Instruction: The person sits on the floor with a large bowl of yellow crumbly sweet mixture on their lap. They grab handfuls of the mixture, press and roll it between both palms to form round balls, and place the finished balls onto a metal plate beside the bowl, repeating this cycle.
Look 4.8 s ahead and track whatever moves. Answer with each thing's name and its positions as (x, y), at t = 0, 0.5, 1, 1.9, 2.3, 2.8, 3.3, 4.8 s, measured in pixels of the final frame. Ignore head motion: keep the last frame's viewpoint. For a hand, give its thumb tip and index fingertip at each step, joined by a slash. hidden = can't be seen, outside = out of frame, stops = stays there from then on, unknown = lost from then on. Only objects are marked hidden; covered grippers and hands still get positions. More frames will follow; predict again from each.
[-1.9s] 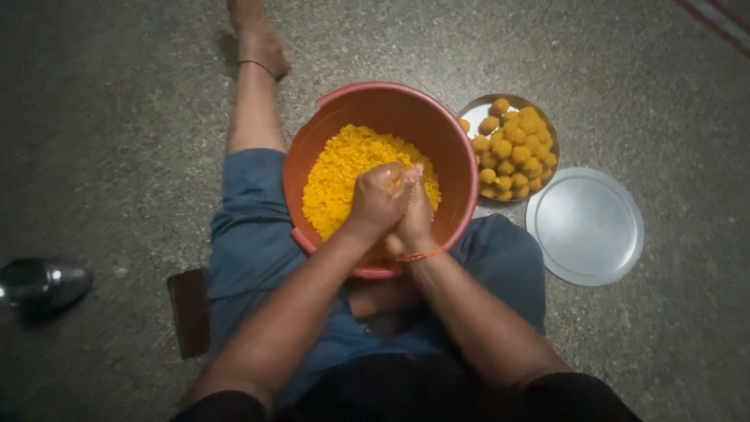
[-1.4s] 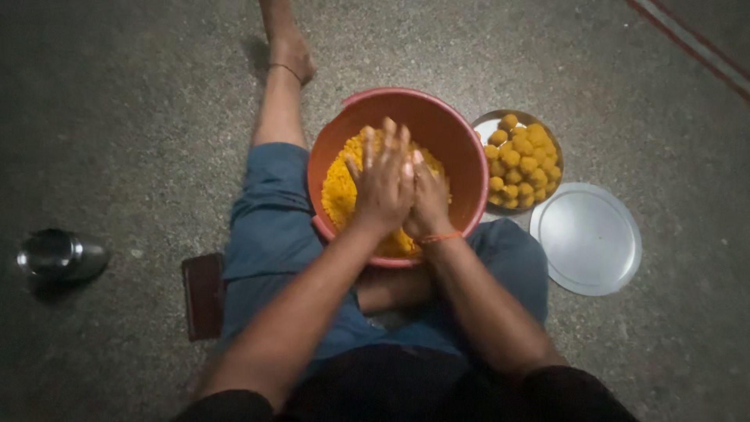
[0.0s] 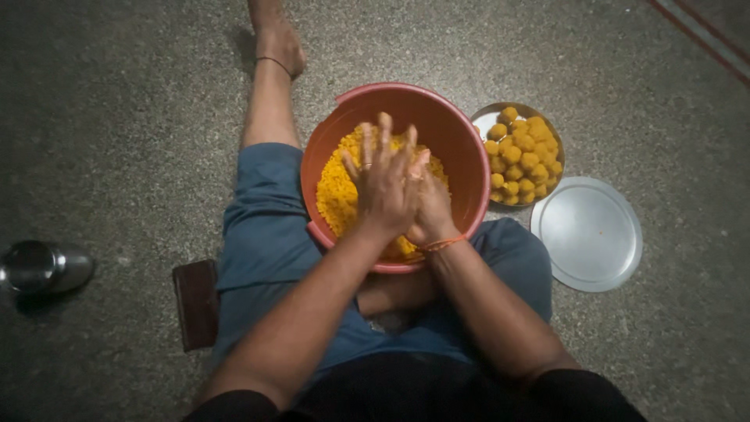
yellow sweet ball: hidden (413, 166) hidden hidden (394, 159) hidden hidden (424, 152)
left hand: (416, 169)/(412, 133) (411, 165)/(380, 118) (407, 162)/(388, 119) (415, 169)/(396, 126) (373, 146)/(376, 131) (368, 142)/(380, 150) (378, 143)/(371, 175) (356, 135)/(364, 131)
right hand: (425, 161)/(395, 153) (437, 146)/(410, 154) (424, 149)/(401, 163) (429, 143)/(409, 160) (404, 164)/(404, 144) (372, 201)/(371, 171) (417, 151)/(417, 171) (437, 147)/(422, 140)

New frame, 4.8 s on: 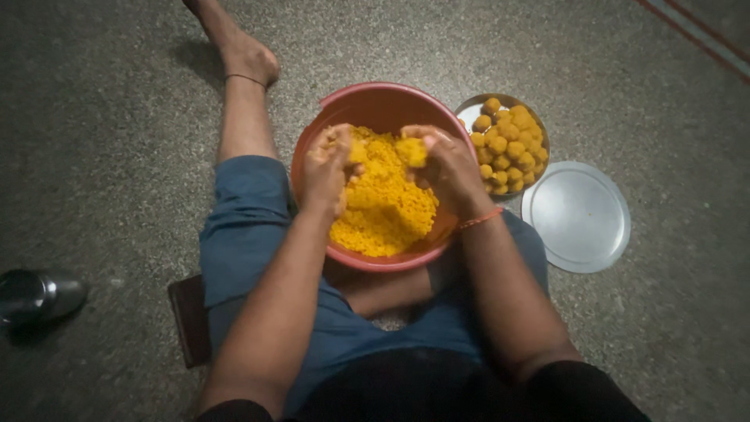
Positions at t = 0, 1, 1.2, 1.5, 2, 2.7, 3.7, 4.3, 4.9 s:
yellow sweet ball: (411, 151) (403, 162) (428, 141) (420, 154) (409, 174) hidden hidden hidden hidden
yellow sweet ball: (355, 151) (369, 165) (345, 153) (350, 156) (359, 163) hidden (356, 172) (361, 169) (366, 166)
left hand: (342, 139)/(350, 134) (363, 149)/(369, 140) (336, 135)/(350, 138) (355, 141)/(350, 173) (349, 144)/(353, 135) (353, 140)/(349, 174) (353, 149)/(363, 152) (373, 152)/(367, 139) (372, 159)/(373, 140)
right hand: (424, 145)/(408, 139) (401, 164)/(403, 146) (435, 136)/(426, 131) (417, 140)/(419, 163) (394, 181)/(404, 169) (437, 129)/(428, 160) (397, 172)/(404, 170) (377, 191)/(384, 182) (401, 167)/(397, 160)

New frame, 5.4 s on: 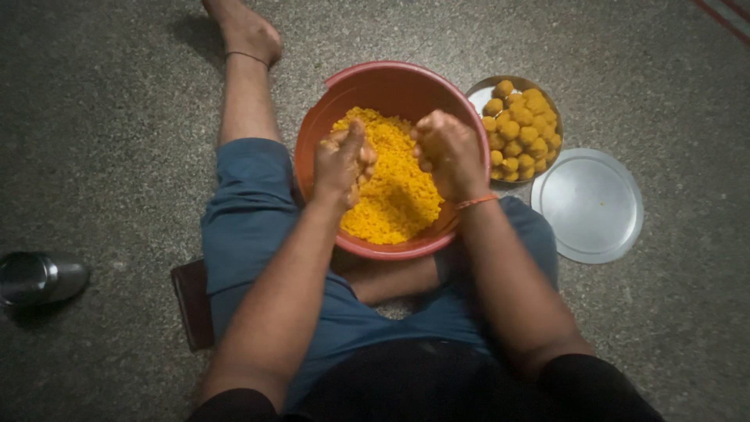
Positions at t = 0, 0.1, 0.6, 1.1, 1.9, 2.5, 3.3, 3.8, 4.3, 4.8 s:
yellow sweet ball: hidden hidden (426, 139) (434, 152) (432, 150) (431, 148) (438, 136) (442, 128) (423, 144) (428, 138)
yellow sweet ball: (373, 152) (374, 152) (378, 152) (371, 155) (360, 161) hidden hidden (374, 143) (367, 160) (371, 152)
left hand: (358, 121)/(361, 152) (365, 126)/(360, 162) (366, 134)/(376, 128) (369, 125)/(364, 157) (362, 126)/(369, 144) (393, 137)/(393, 133) (369, 113)/(367, 151) (366, 121)/(373, 123) (371, 122)/(379, 144) (375, 121)/(371, 154)
right hand: (436, 116)/(427, 130) (436, 114)/(432, 141) (436, 123)/(430, 118) (436, 121)/(424, 143) (410, 150)/(409, 157) (409, 154)/(400, 119) (440, 115)/(440, 139) (451, 114)/(435, 113) (431, 122)/(424, 125) (434, 115)/(432, 147)

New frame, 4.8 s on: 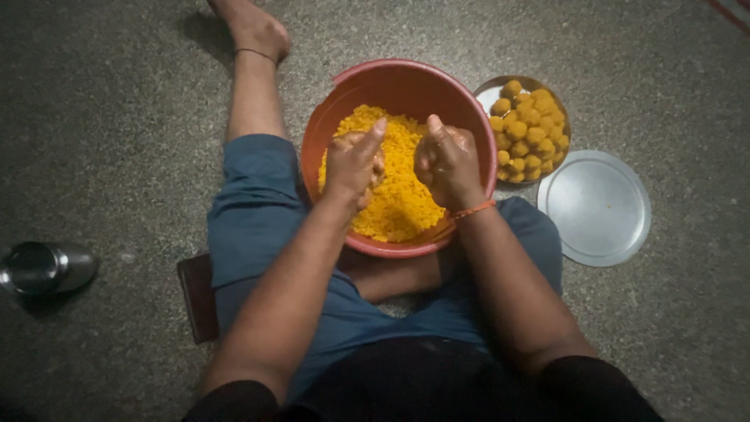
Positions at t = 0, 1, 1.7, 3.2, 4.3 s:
yellow sweet ball: (428, 143) (440, 131) (479, 96) hidden hidden
yellow sweet ball: (371, 157) (378, 141) hidden hidden hidden
left hand: (376, 126)/(372, 158) (372, 124)/(373, 125) (350, 128)/(361, 129) (357, 117)/(362, 119) (361, 117)/(368, 119)
right hand: (435, 121)/(433, 152) (457, 114)/(441, 121) (461, 115)/(472, 86) (492, 92)/(502, 80) (491, 99)/(485, 90)

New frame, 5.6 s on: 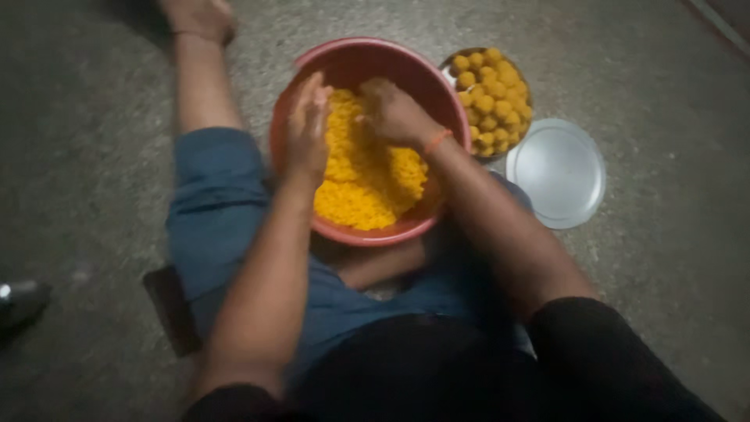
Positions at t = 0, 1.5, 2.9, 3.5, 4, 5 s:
lump of yellow sweet mixture: hidden (392, 156) (412, 108) (371, 148) (361, 140) (342, 124)
left hand: (314, 94)/(322, 78) (429, 155)/(410, 144) (402, 142)/(359, 76) (349, 126)/(348, 108) (411, 132)/(404, 81) (325, 95)/(333, 101)
right hand: (351, 118)/(355, 81) (405, 126)/(371, 131) (389, 100)/(386, 117) (375, 116)/(365, 117) (407, 111)/(380, 120) (452, 13)/(453, 1)

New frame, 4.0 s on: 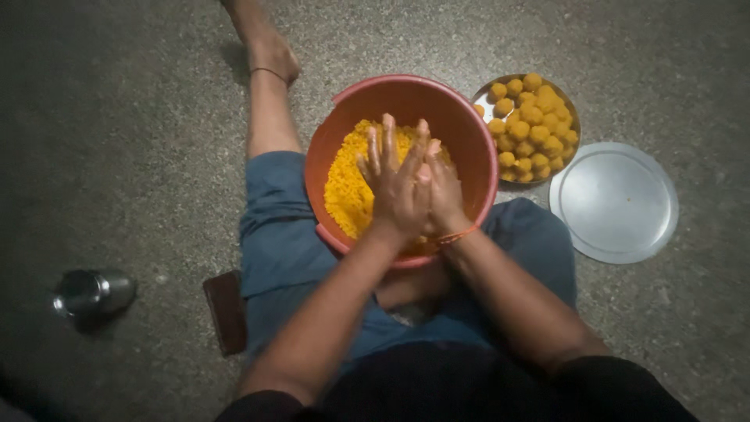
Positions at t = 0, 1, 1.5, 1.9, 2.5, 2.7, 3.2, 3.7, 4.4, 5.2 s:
lump of yellow sweet mixture: (391, 175) (376, 161) (380, 153) (380, 150) (371, 177) (362, 171) (368, 172) (373, 172) hidden hidden
small lump of yellow sweet mixture: hidden hidden hidden hidden hidden (383, 157) hidden hidden (411, 157) hidden
left hand: (427, 170)/(420, 126) (361, 137)/(368, 141) (362, 131)/(373, 132) (363, 132)/(370, 132) (346, 139)/(373, 152) (340, 138)/(364, 156) (364, 139)/(365, 159) (365, 147)/(378, 149) (361, 145)/(372, 140) (366, 141)/(353, 172)
right hand: (433, 149)/(410, 157) (474, 60)/(477, 49) (435, 58)/(438, 58) (444, 57)/(442, 55) (359, 191)/(353, 166) (372, 161)/(366, 145) (395, 140)/(409, 161) (365, 193)/(370, 163) (406, 166)/(392, 135) (430, 115)/(432, 149)

